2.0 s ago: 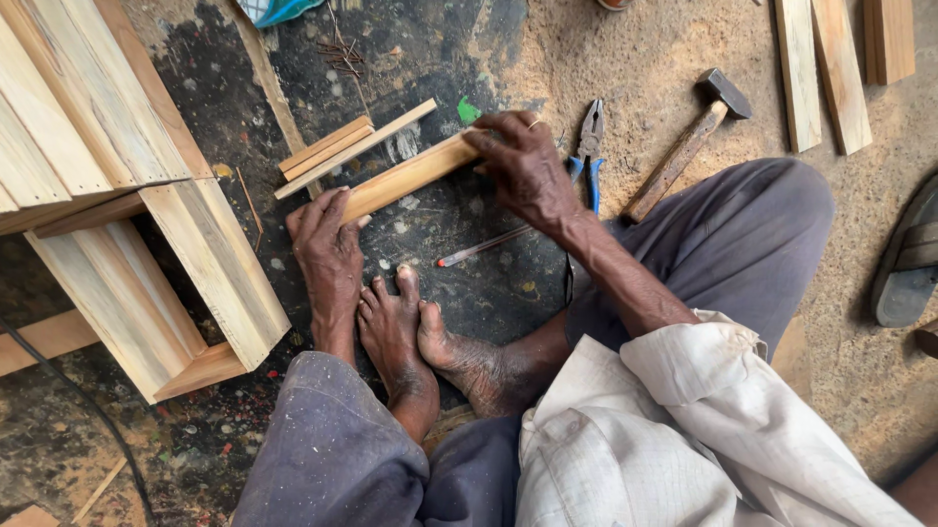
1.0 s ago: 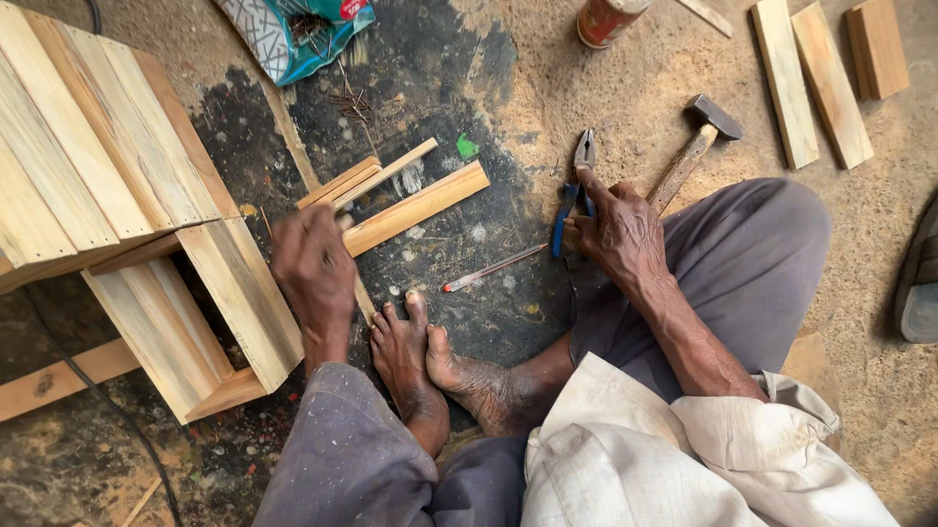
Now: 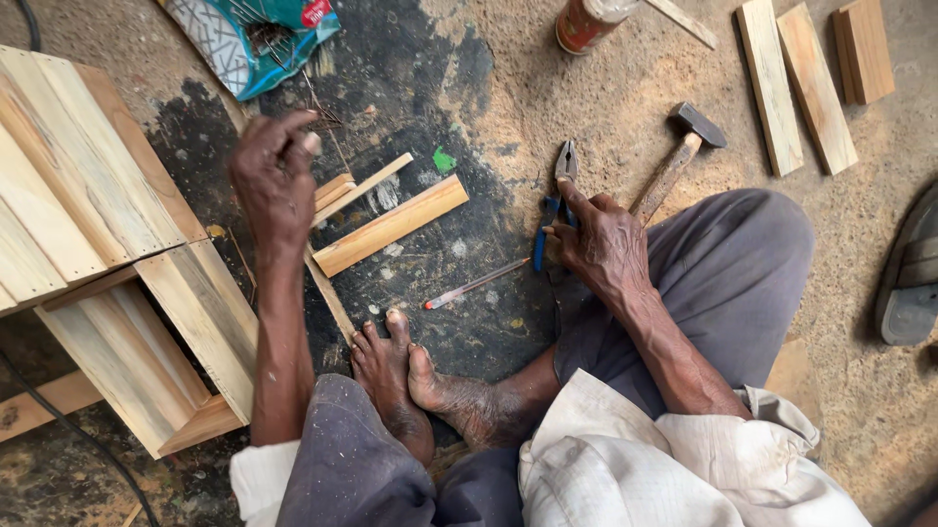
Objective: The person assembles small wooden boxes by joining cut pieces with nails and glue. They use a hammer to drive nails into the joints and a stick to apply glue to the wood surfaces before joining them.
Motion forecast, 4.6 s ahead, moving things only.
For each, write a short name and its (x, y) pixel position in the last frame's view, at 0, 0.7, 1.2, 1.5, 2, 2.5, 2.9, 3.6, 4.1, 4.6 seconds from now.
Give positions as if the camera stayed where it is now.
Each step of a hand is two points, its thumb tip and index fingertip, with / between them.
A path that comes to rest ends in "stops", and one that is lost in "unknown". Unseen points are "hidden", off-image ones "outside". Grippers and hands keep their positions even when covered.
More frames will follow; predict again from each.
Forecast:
wooden-handled hammer: (670, 171) (670, 171) (670, 171) (670, 171) (670, 171) (660, 180) (616, 214) (518, 224) (503, 228) (494, 226)
left hand: (299, 129)/(313, 126) (455, 189)/(461, 173) (450, 193)/(457, 180) (469, 185)/(463, 168) (472, 194)/(465, 174) (447, 191)/(453, 178) (451, 188)/(454, 178) (452, 188)/(456, 177) (453, 190)/(438, 169) (453, 190)/(441, 169)
right hand: (551, 230)/(563, 179) (569, 237)/(570, 179) (622, 190)/(665, 127) (623, 193)/(663, 131) (610, 194)/(647, 138) (633, 190)/(701, 130) (579, 228)/(655, 171) (543, 233)/(542, 181) (526, 237)/(517, 201) (523, 238)/(511, 206)

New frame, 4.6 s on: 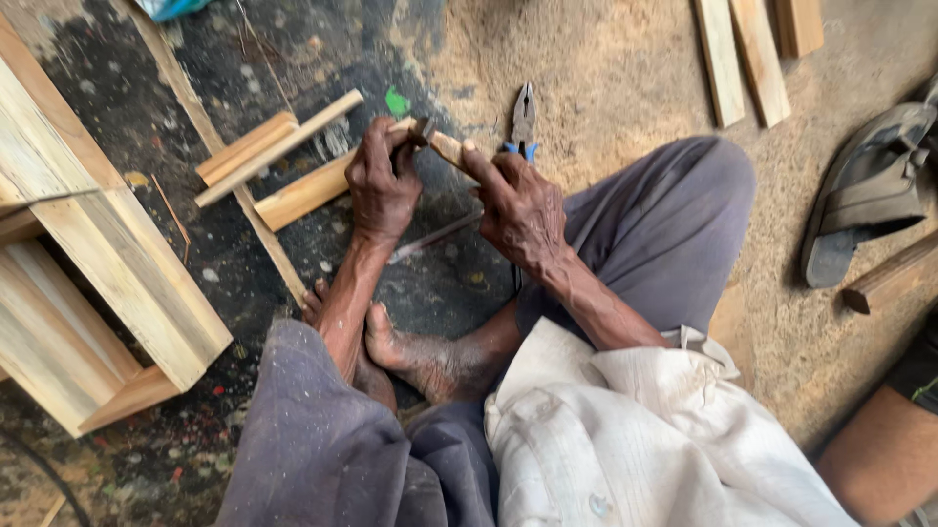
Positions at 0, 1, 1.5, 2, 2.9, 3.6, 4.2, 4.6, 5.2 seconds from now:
wooden-handled hammer: (454, 152) (457, 148) (452, 147) (512, 144) (422, 217) (420, 211) (416, 247) (415, 239) (414, 233)
left hand: (408, 143)/(395, 118) (407, 138)/(396, 119) (408, 146)/(397, 124) (440, 123)/(441, 102) (243, 51)/(233, 22) (337, 207)/(339, 195) (281, 188)/(285, 187) (288, 173)/(288, 173) (296, 172)/(295, 172)
right hand: (481, 191)/(469, 154) (485, 186)/(474, 149) (483, 190)/(469, 149) (514, 186)/(529, 140) (446, 244)/(432, 200) (443, 209)/(428, 165) (430, 231)/(428, 186) (435, 234)/(432, 189) (440, 236)/(435, 191)

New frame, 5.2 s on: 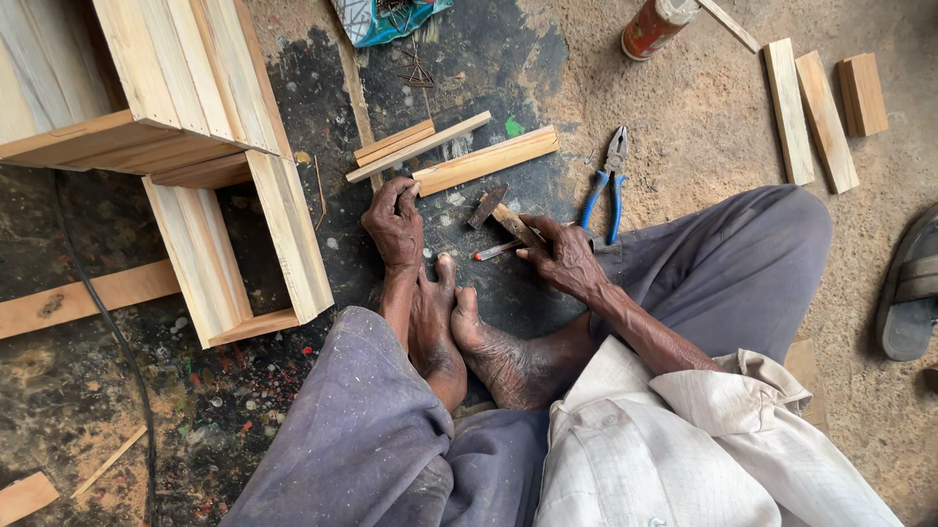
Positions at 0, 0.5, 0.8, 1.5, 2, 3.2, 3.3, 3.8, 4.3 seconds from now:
wooden-handled hammer: (516, 225) (515, 225) (515, 224) (452, 191) (445, 194) (450, 195) (452, 194) (550, 223) (571, 234)
left hand: (411, 180)/(410, 180) (414, 179)/(412, 178) (415, 180)/(412, 179) (419, 189)/(404, 173) (415, 189)/(402, 173) (423, 183)/(406, 169) (421, 184)/(407, 170) (400, 181)/(397, 169) (386, 153)/(381, 151)
right hand: (521, 252)/(522, 215) (521, 252)/(523, 214) (521, 253)/(522, 214) (484, 217)/(460, 186) (484, 225)/(455, 187) (475, 217)/(453, 183) (482, 222)/(455, 180) (557, 245)/(554, 200) (655, 149)/(674, 118)

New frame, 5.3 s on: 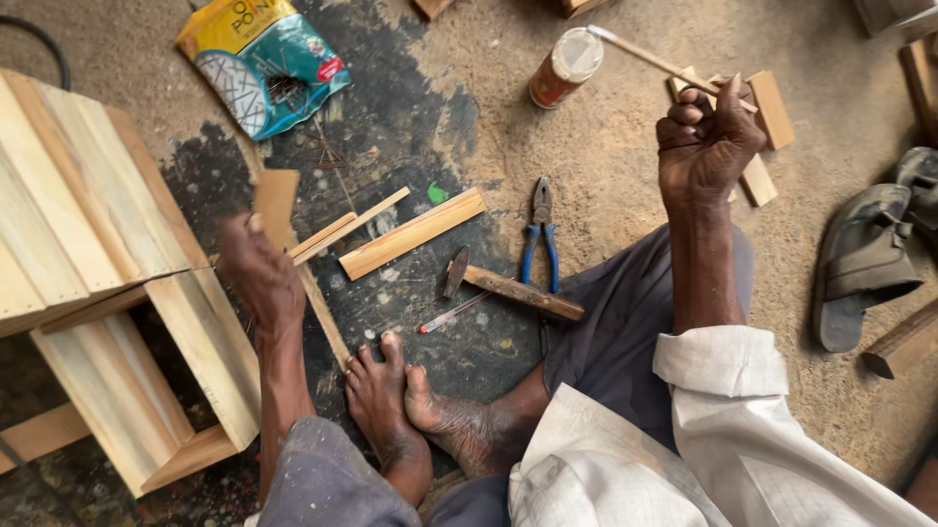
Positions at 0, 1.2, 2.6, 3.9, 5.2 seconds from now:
thin wooden glue stick: (667, 67) (612, 53) (613, 161) (490, 249) (484, 243)
short wooden block: (274, 205) (405, 297) (418, 284) stops
left hand: (259, 215)/(265, 217) (409, 305)/(397, 281) (416, 294)/(408, 266) (423, 284)/(411, 258) (424, 284)/(412, 260)
right hand: (737, 84)/(721, 93) (598, 47)/(603, 52) (676, 162)/(656, 159) (542, 222)/(526, 227) (533, 216)/(521, 222)

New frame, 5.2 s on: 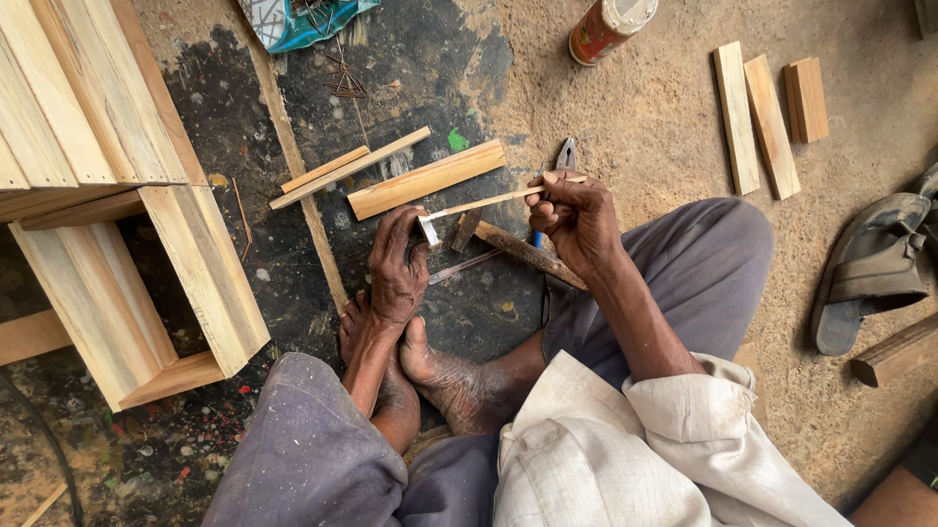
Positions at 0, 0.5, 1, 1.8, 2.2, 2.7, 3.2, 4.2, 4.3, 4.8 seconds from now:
long wooden slat: (427, 179) (427, 179) (427, 179) (427, 179) (427, 179) (385, 196) (400, 214) (388, 220) (388, 218) (384, 212)
thin wooden glue stick: (501, 198) (541, 163) (636, 3) (648, 23) stops
short wooden block: (428, 231) (422, 234) (410, 236) (418, 231) (488, 213) (524, 180) (482, 190) (458, 197) stops
left hand: (430, 237)/(421, 210) (417, 238)/(414, 211) (414, 241)/(407, 214) (421, 235)/(415, 206) (474, 216)/(475, 185) (464, 187)/(458, 156) (467, 219)/(466, 168) (457, 219)/(453, 178) (457, 218)/(453, 177) (455, 211)/(451, 171)
right hand: (553, 180)/(540, 183) (612, 161)/(599, 154) (671, 64)/(670, 40) (632, 133)/(648, 107) (481, 236)/(488, 188) (513, 202)/(525, 163) (493, 208)/(485, 172) (473, 216)/(456, 176) (470, 215)/(454, 175) (466, 210)/(452, 171)

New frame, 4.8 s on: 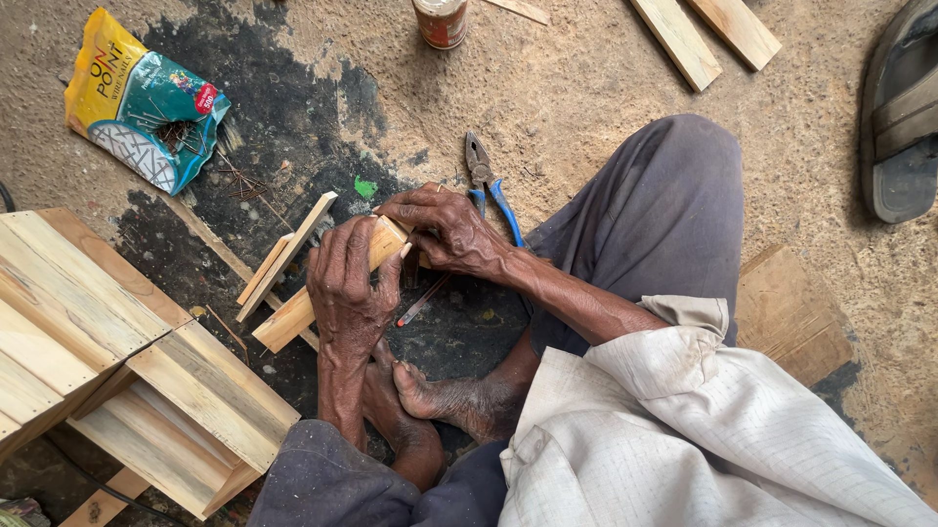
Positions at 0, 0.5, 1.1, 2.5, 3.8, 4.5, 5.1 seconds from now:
long wooden slat: (325, 287) (309, 275) stops
short wooden block: (399, 230) (384, 220) (381, 217) hidden hidden hidden hidden
left hand: (397, 250)/(371, 218) (379, 239)/(354, 207) (378, 235)/(349, 206) (383, 239)/(353, 212) (387, 237)/(361, 208) (403, 230)/(377, 197) (392, 227)/(374, 194)
right hand: (415, 237)/(379, 212) (395, 228)/(366, 201) (401, 246)/(370, 201) (392, 235)/(365, 209) (414, 239)/(380, 190) (447, 258)/(426, 215) (415, 219)/(377, 179)

